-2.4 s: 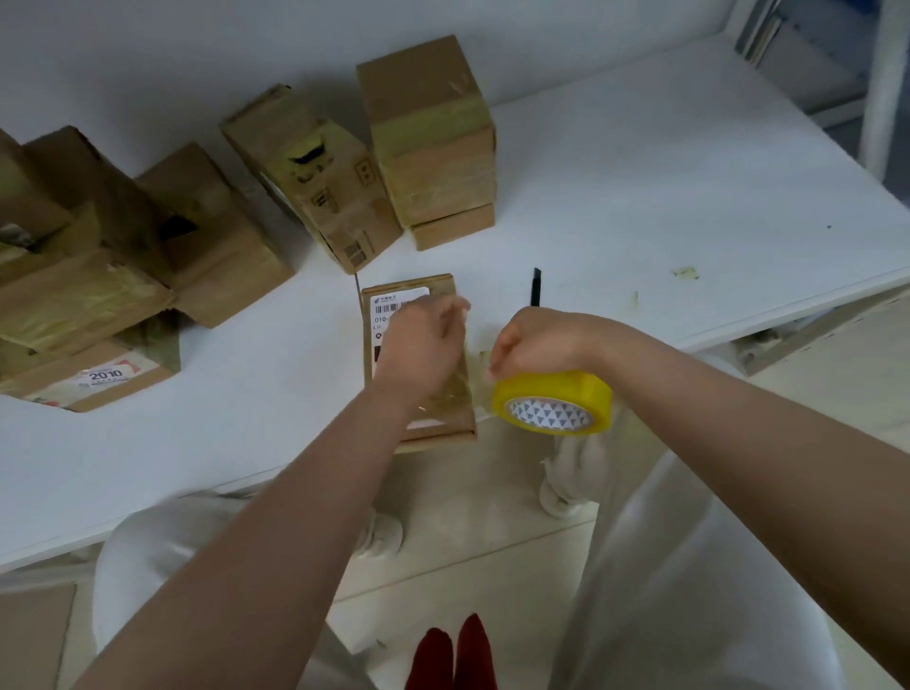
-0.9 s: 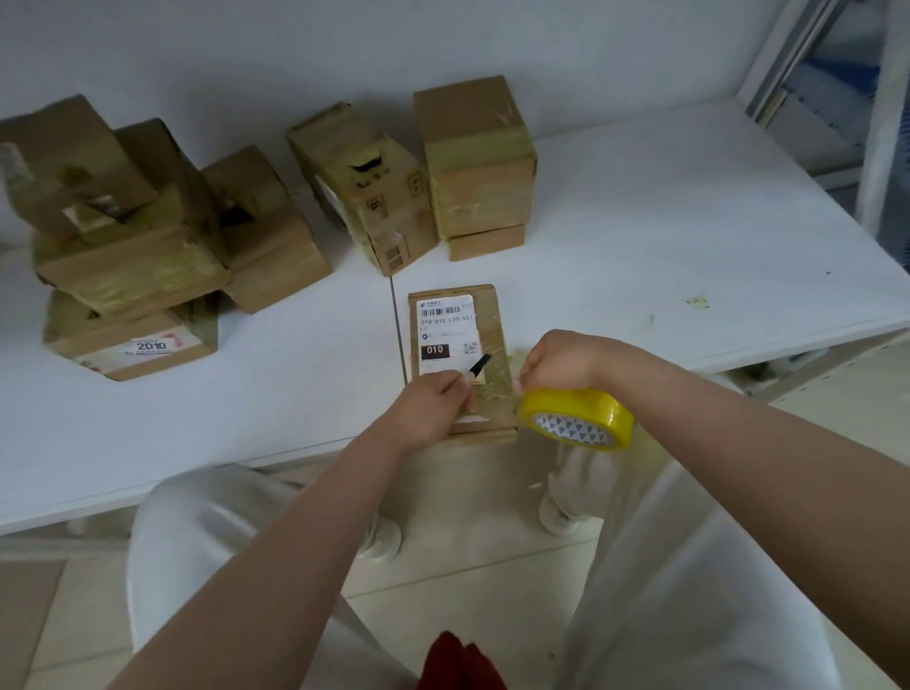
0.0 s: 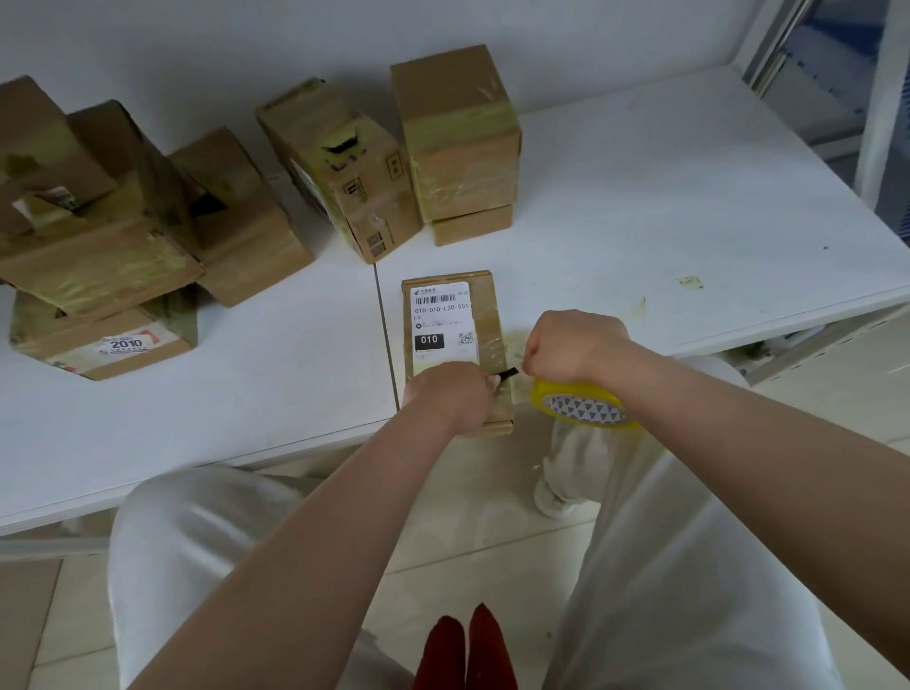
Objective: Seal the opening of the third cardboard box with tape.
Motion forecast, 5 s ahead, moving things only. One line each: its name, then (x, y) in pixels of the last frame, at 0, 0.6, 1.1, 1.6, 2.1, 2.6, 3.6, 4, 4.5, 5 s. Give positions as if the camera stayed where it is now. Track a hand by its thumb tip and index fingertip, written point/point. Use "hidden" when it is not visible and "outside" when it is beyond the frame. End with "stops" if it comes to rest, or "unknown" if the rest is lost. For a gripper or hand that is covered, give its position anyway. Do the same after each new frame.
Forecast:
yellow tape roll: (583, 403) (602, 405) (609, 395) (612, 391) (571, 402) (550, 440) (574, 402) (572, 404) (555, 413) (553, 417)
black utility knife: (502, 377) (503, 379) (491, 335) (473, 331) (309, 364) stops
left hand: (493, 370)/(472, 399) (488, 377)/(474, 391) (499, 346)/(475, 356) (506, 354)/(459, 336) (494, 332)/(476, 364) (467, 393)/(441, 426) (406, 365)/(383, 393) (410, 368)/(389, 399) (386, 368)/(324, 343) (454, 386)/(412, 338)
right hand: (533, 357)/(531, 357) (548, 360)/(566, 358) (558, 344)/(566, 343) (557, 336)/(558, 336) (508, 343)/(504, 347) (518, 397)/(522, 416) (499, 366)/(545, 362) (497, 369)/(542, 366) (484, 376)/(527, 374) (483, 376)/(528, 377)

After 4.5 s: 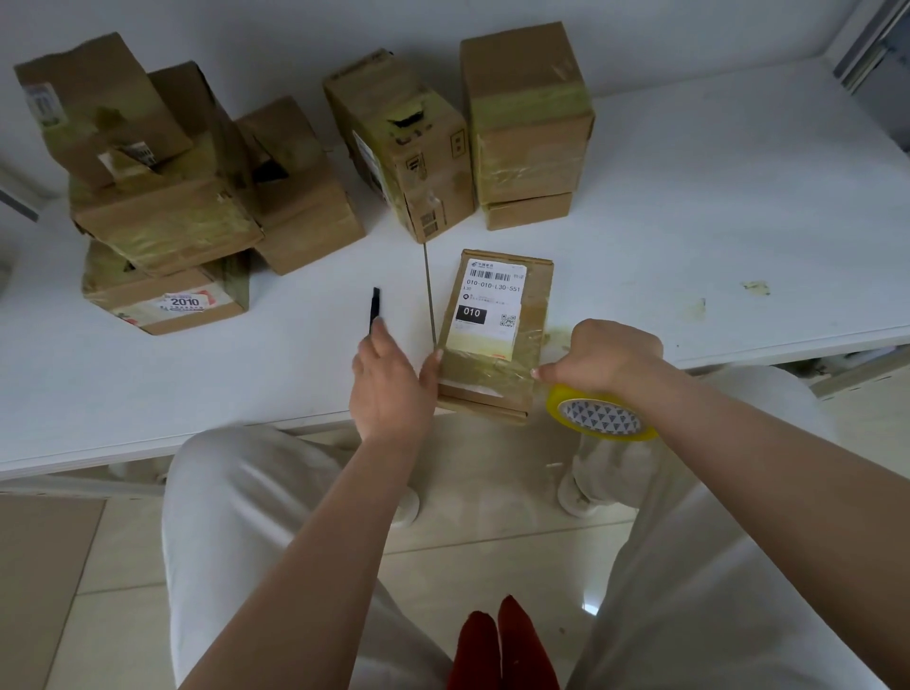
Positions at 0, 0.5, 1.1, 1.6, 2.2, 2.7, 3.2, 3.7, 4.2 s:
flat cardboard box with white shipping label: (493, 334) (495, 333) (495, 337) (487, 323) (480, 306) (458, 304) (432, 305) (462, 325) (475, 321)
yellow tape roll: (603, 410) (600, 413) (598, 415) (580, 391) (595, 371) (530, 381) (499, 354) (604, 384) (590, 386)
left hand: (433, 347)/(374, 318) (501, 372)/(461, 320) (553, 428)/(509, 334) (516, 413)/(490, 322) (494, 394)/(458, 301) (505, 391)/(440, 289) (456, 376)/(450, 300) (479, 385)/(458, 307) (482, 375)/(455, 305)
right hand: (531, 365)/(577, 367) (531, 365)/(577, 371) (542, 373)/(569, 372) (551, 348)/(562, 362) (527, 317)/(568, 337) (475, 335)/(520, 356) (474, 315)/(492, 338) (537, 334)/(586, 353) (532, 338)/(563, 354)

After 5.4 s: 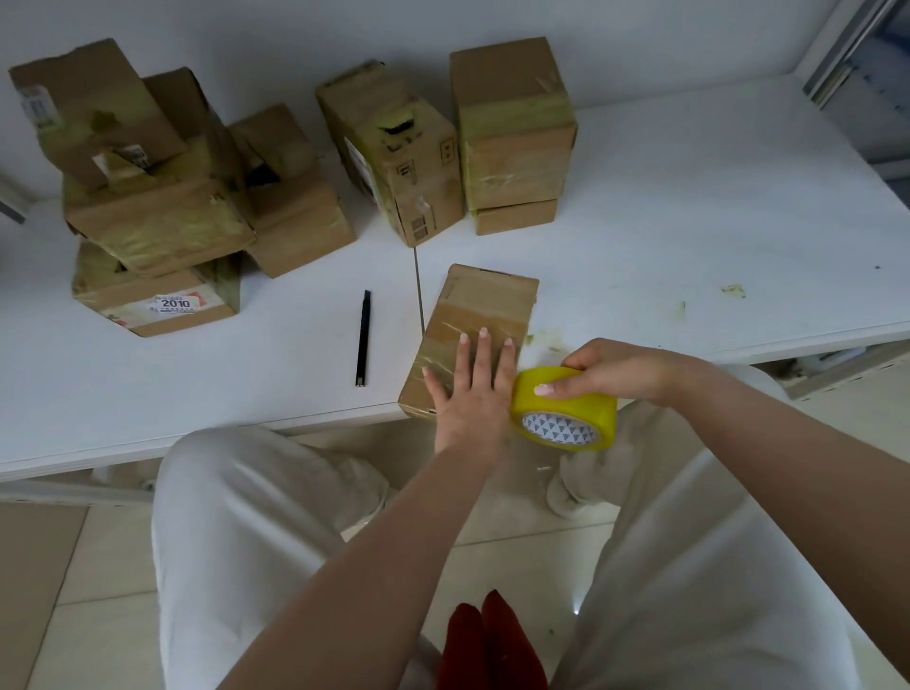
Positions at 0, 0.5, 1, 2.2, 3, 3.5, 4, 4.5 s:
flat cardboard box with white shipping label: (473, 339) (486, 310) (471, 320) (465, 327) (444, 305) (452, 309) (452, 339) (440, 328)
yellow tape roll: (564, 408) (579, 390) (533, 385) (572, 391) (563, 371) (558, 370) (559, 384) (540, 359)
left hand: (492, 424)/(502, 335) (508, 392)/(460, 296) (486, 389)/(442, 272) (460, 358)/(448, 315) (423, 332)/(418, 289) (420, 330)/(409, 282) (527, 428)/(474, 329) (463, 410)/(457, 312)
right hand: (532, 391)/(552, 401) (524, 355)/(562, 374) (469, 351)/(511, 358) (506, 346)/(559, 367) (505, 329)/(563, 350) (508, 329)/(553, 353) (489, 351)/(557, 348) (512, 311)/(527, 335)

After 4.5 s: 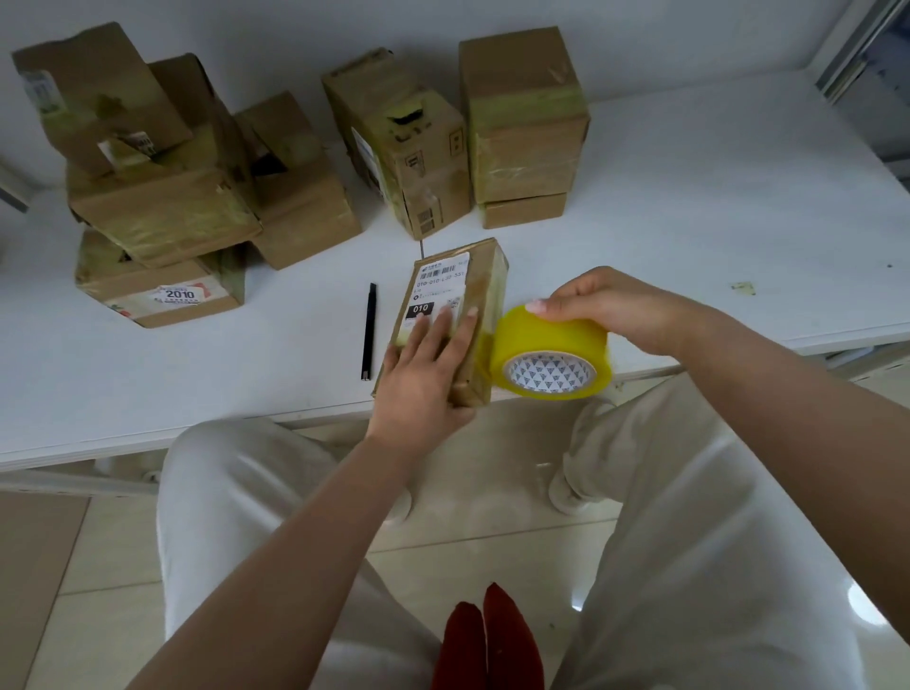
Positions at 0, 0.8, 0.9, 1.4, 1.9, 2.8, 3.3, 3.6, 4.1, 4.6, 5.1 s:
flat cardboard box with white shipping label: (448, 322) (470, 309) (471, 313) (459, 312) (464, 314) (484, 281) (480, 284) (498, 302) (492, 321) (447, 313) (427, 305)
yellow tape roll: (550, 354) (559, 373) (555, 378) (529, 356) (587, 367) (585, 357) (589, 358) (581, 368) (581, 355) (527, 350) (486, 344)
left hand: (470, 404)/(466, 306) (509, 400)/(443, 318) (511, 407)/(428, 304) (467, 375)/(466, 292) (461, 361)/(447, 285) (472, 339)/(444, 259) (449, 329)/(426, 254) (473, 339)/(446, 281) (510, 355)/(487, 296) (486, 382)/(472, 289) (449, 381)/(447, 292)
right hand: (523, 305)/(536, 330) (496, 334)/(542, 352) (495, 341)/(540, 357) (491, 320)/(532, 342) (537, 319)/(578, 348) (534, 312)/(576, 330) (548, 296)/(578, 330) (550, 289)/(601, 318) (503, 308)/(572, 326) (469, 322)/(502, 341) (437, 307)/(456, 324)

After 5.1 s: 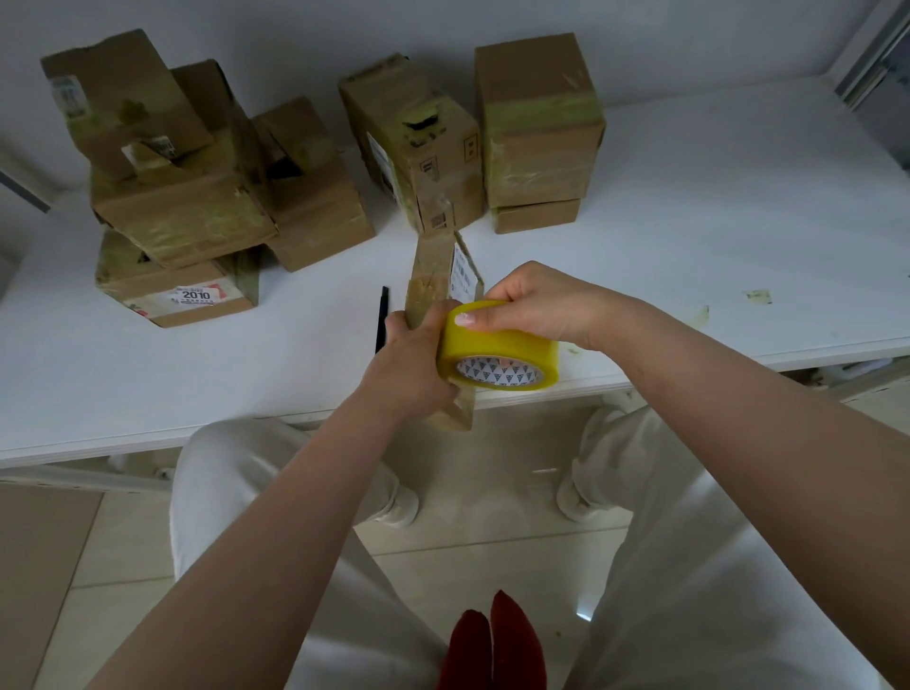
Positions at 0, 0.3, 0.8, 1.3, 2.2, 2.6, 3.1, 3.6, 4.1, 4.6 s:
flat cardboard box with white shipping label: (439, 310) (443, 314) (436, 314) (445, 301) (487, 332) stops
yellow tape roll: (499, 350) (524, 343) (597, 354) (579, 362) (591, 377) (644, 389) (643, 394) (638, 397) (643, 404) (649, 409)
black utility knife: (381, 322) (381, 322) (381, 322) (381, 322) (381, 322) (381, 322) (381, 322) (391, 304) (521, 342) (552, 365)
left hand: (460, 386)/(460, 297) (460, 379)/(448, 297) (433, 372)/(412, 290) (429, 344)/(408, 276) (533, 371)/(510, 307) (553, 427)/(543, 341) (515, 338)/(513, 332) (382, 339)/(369, 320) (511, 343)/(507, 369) (535, 367)/(521, 378)
right hand: (451, 313)/(469, 330) (505, 292)/(515, 312) (561, 311)/(582, 333) (554, 316)/(577, 338) (526, 343)/(582, 350) (572, 342)/(592, 339) (578, 350)/(591, 349) (585, 352)/(587, 355) (594, 351)/(594, 355) (609, 351)/(602, 355)

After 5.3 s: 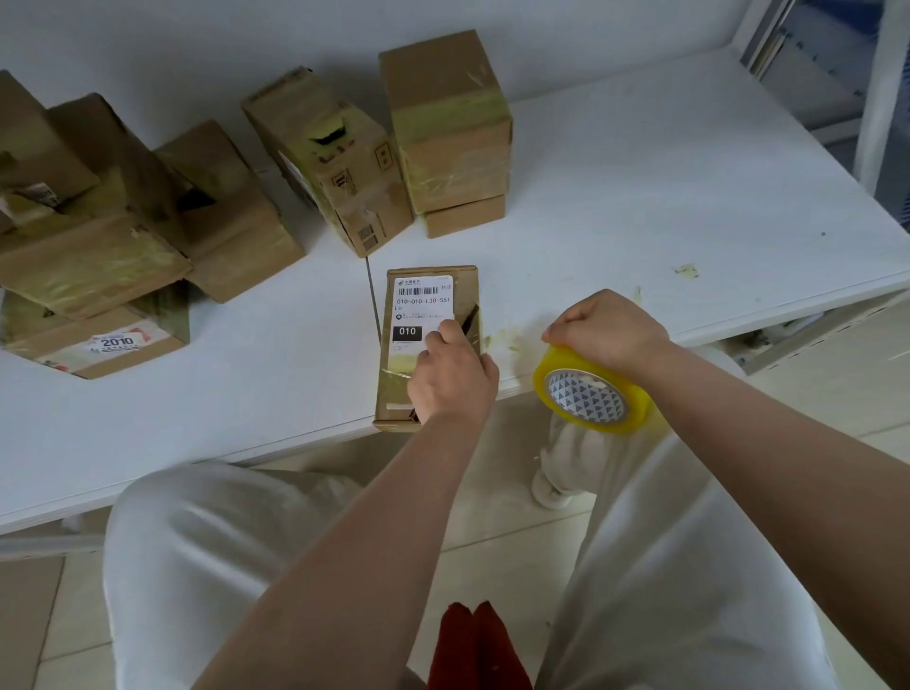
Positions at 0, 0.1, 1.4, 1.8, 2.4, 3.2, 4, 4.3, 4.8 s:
flat cardboard box with white shipping label: (428, 347) (428, 347) (428, 347) (428, 347) (428, 347) (428, 347) (433, 342) (398, 215) (441, 72)
yellow tape roll: (591, 390) (591, 390) (586, 338) (638, 298) (609, 297) (598, 295) stops
black utility knife: (464, 330) (464, 328) (323, 347) stops
left hand: (480, 351)/(447, 336) (477, 364)/(447, 336) (537, 291)/(526, 307) (531, 257)/(510, 268) (529, 287)/(497, 277) (377, 383)/(359, 358) (388, 380)/(374, 385) (357, 266)/(344, 273) (395, 125)/(407, 99)
right hand: (548, 333)/(548, 338) (549, 331)/(547, 339) (556, 283)/(551, 281) (578, 262)/(603, 251) (554, 253)/(575, 243) (513, 307)/(511, 278) (476, 347)/(492, 375) (452, 261)/(463, 258) (498, 106)/(488, 132)

